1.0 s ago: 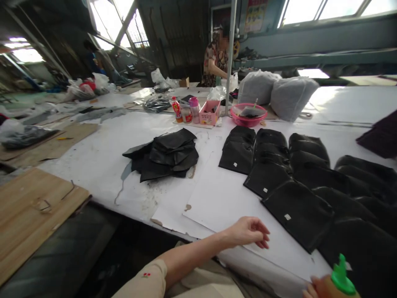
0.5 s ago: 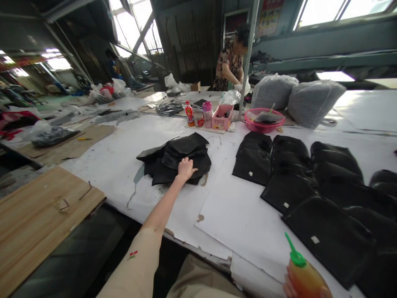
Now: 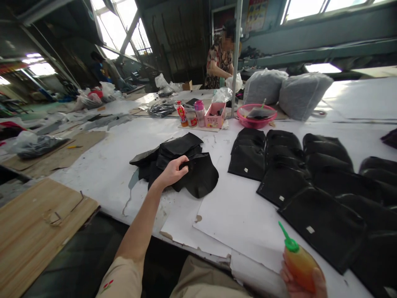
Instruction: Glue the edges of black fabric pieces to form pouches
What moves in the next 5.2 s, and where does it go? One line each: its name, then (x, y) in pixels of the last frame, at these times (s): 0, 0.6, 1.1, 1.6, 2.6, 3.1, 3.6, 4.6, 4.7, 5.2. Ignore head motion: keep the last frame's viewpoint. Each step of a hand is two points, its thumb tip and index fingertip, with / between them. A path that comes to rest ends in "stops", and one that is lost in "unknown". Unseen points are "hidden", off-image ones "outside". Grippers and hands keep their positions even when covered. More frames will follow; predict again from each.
glue bottle with green nozzle: (300, 265) (297, 265) (291, 263) (318, 276) (246, 206) (247, 210) (247, 210) (285, 224) (282, 223) (270, 211)
black fabric piece with sticker: (198, 175) (199, 182) (205, 198) (213, 220) (227, 221) stops
left hand: (188, 167)/(189, 168) (184, 168)/(180, 162) unknown
right hand: (312, 265)/(296, 250) (307, 264)/(293, 251) (303, 266)/(284, 252) (337, 283)/(308, 260) (249, 204)/(244, 199) (251, 208)/(245, 204) (251, 208)/(245, 204) (280, 224)/(292, 219) (274, 223)/(290, 216) (260, 211)/(275, 201)

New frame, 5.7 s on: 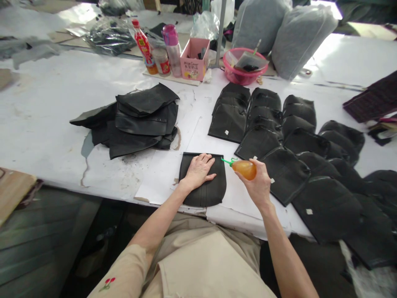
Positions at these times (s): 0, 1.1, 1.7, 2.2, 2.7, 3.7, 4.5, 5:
glue bottle with green nozzle: (244, 169) (246, 175) (249, 189) (252, 200) (253, 210) (251, 223) (264, 218) (257, 215)
left hand: (214, 173)/(214, 161) (214, 173)/(215, 160) (214, 173)/(214, 160) (214, 173)/(214, 160) (212, 174)/(214, 162) (214, 197)/(218, 188) (222, 188)/(222, 180) (224, 187)/(223, 178)
right hand: (236, 170)/(248, 159) (237, 176)/(250, 165) (240, 190)/(255, 179) (243, 202)/(258, 190) (244, 211)/(260, 199) (244, 225)/(259, 213) (255, 221)/(273, 211) (247, 216)/(266, 208)

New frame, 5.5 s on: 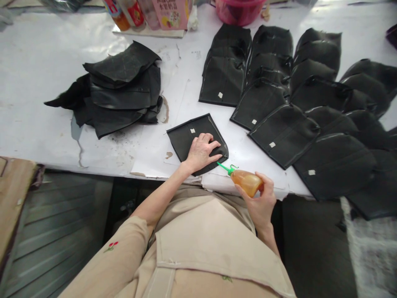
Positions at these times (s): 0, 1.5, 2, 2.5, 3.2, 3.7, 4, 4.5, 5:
glue bottle with green nozzle: (246, 182) (227, 184) (230, 185) (260, 183) (285, 194) (279, 190) (265, 186) (294, 180) (353, 169)
left hand: (220, 155)/(218, 147) (212, 158)/(213, 146) (213, 156)/(213, 144) (210, 162)/(215, 145) (223, 157)/(219, 141) stops
right hand: (237, 184)/(255, 173) (218, 190)/(233, 176) (223, 190)/(237, 176) (256, 183)/(264, 177) (288, 196)/(286, 185) (273, 190)/(289, 184) (258, 186)/(273, 182) unknown

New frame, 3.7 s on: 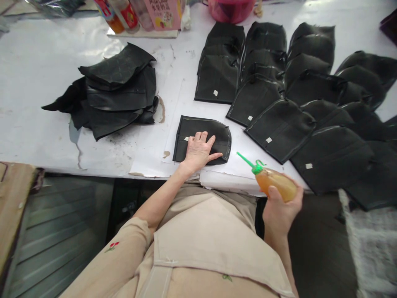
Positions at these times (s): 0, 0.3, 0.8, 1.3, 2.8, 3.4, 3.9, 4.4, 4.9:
glue bottle with green nozzle: (275, 184) (262, 181) (290, 173) (345, 158) (251, 182) (239, 184) (236, 185) (220, 183) (214, 180)
left hand: (221, 154)/(216, 138) (221, 153)/(215, 137) (221, 153)/(214, 137) (220, 153)/(214, 138) (220, 151)/(214, 137) (218, 151)/(214, 139) (205, 148)/(205, 138) (185, 154)/(184, 144) (183, 153)/(180, 143)
right hand: (269, 184)/(286, 178) (255, 181)/(271, 177) unknown

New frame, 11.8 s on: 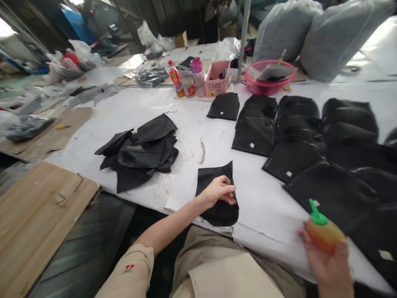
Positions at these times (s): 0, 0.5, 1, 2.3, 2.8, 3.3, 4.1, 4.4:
glue bottle with green nozzle: (325, 233) (325, 235) (324, 235) hidden hidden (332, 242) (315, 230) (304, 214)
black fabric piece with sticker: (216, 194) (231, 196) (233, 202) hidden hidden (249, 207) (234, 200) (233, 197)
left hand: (241, 189)/(231, 185) (231, 230)/(233, 212) (226, 212)/(225, 213) unknown

